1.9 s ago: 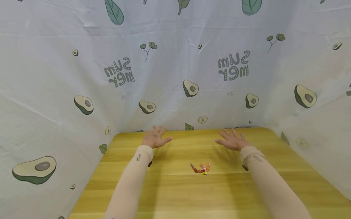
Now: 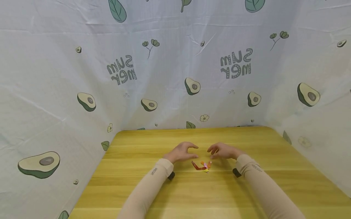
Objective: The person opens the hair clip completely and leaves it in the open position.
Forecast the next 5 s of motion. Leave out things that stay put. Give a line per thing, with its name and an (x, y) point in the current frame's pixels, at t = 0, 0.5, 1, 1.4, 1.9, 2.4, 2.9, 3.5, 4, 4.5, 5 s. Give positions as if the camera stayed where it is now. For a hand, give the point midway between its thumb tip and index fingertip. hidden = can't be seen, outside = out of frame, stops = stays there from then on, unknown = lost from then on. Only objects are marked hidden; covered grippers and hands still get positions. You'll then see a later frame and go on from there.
orange hair clip: (210, 165) (210, 165) (210, 165) (209, 164) (209, 164) (210, 163) (211, 160) (209, 156) (209, 153) (209, 153) (206, 155)
left hand: (205, 153) (209, 158) (214, 163) (215, 168) (215, 169) (215, 168) (216, 165) (215, 158) (214, 155) (213, 155) (211, 157)
right hand: (216, 157) (216, 161) (216, 163) (216, 164) (218, 165) (220, 164) (220, 161) (218, 157) (217, 155) (217, 154) (215, 157)

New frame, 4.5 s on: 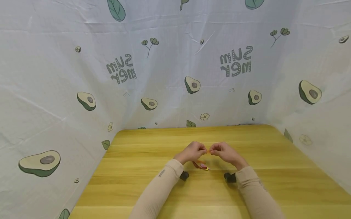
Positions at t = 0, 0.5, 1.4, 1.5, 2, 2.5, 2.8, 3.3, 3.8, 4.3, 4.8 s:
orange hair clip: (208, 151) (206, 153) (205, 154) (205, 153) (201, 154) (196, 156) (196, 160) (196, 164) (195, 169) (196, 173) (196, 176)
left hand: (213, 153) (211, 155) (210, 154) (210, 154) (206, 155) (201, 158) (200, 161) (200, 167) (200, 171) (199, 176) (200, 177)
right hand: (217, 153) (215, 155) (214, 155) (214, 155) (210, 156) (205, 157) (205, 160) (205, 166) (205, 170) (205, 174) (206, 175)

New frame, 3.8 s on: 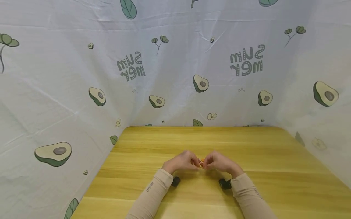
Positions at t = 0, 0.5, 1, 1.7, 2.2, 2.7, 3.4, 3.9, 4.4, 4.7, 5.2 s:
orange hair clip: (201, 168) (202, 173) (202, 175) stops
left hand: (206, 171) (205, 175) (206, 177) (206, 179) (206, 179) (205, 180) (206, 180) (207, 176) (211, 163) (211, 160) (211, 160)
right hand: (212, 170) (211, 174) (212, 175) (213, 177) (212, 178) (213, 178) (213, 178) (215, 171) (218, 162) stops

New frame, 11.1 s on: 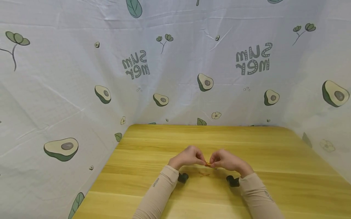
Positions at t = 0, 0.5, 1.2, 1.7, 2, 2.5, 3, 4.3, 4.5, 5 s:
orange hair clip: (208, 164) (206, 167) (207, 174) (207, 175) (206, 176) (206, 178) stops
left hand: (212, 165) (209, 169) (210, 177) (210, 179) (209, 180) (209, 181) (208, 181) (207, 182) (208, 179) (211, 168)
right hand: (218, 167) (216, 170) (217, 178) (218, 179) (218, 181) (217, 182) (217, 184) (218, 180) (220, 174) (220, 169)

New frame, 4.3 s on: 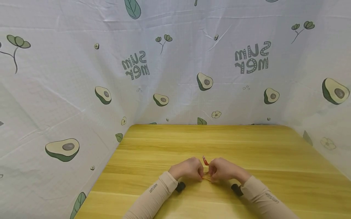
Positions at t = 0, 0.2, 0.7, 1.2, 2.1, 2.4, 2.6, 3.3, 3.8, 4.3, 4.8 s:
left hand: (207, 181) (208, 178) (211, 167) (212, 164) (213, 166) (213, 166) (212, 166) (213, 165) (214, 163) stops
right hand: (218, 179) (220, 173) (220, 168) (222, 166) (223, 167) (223, 168) (223, 167) (222, 166) (223, 164) (221, 163) (220, 162)

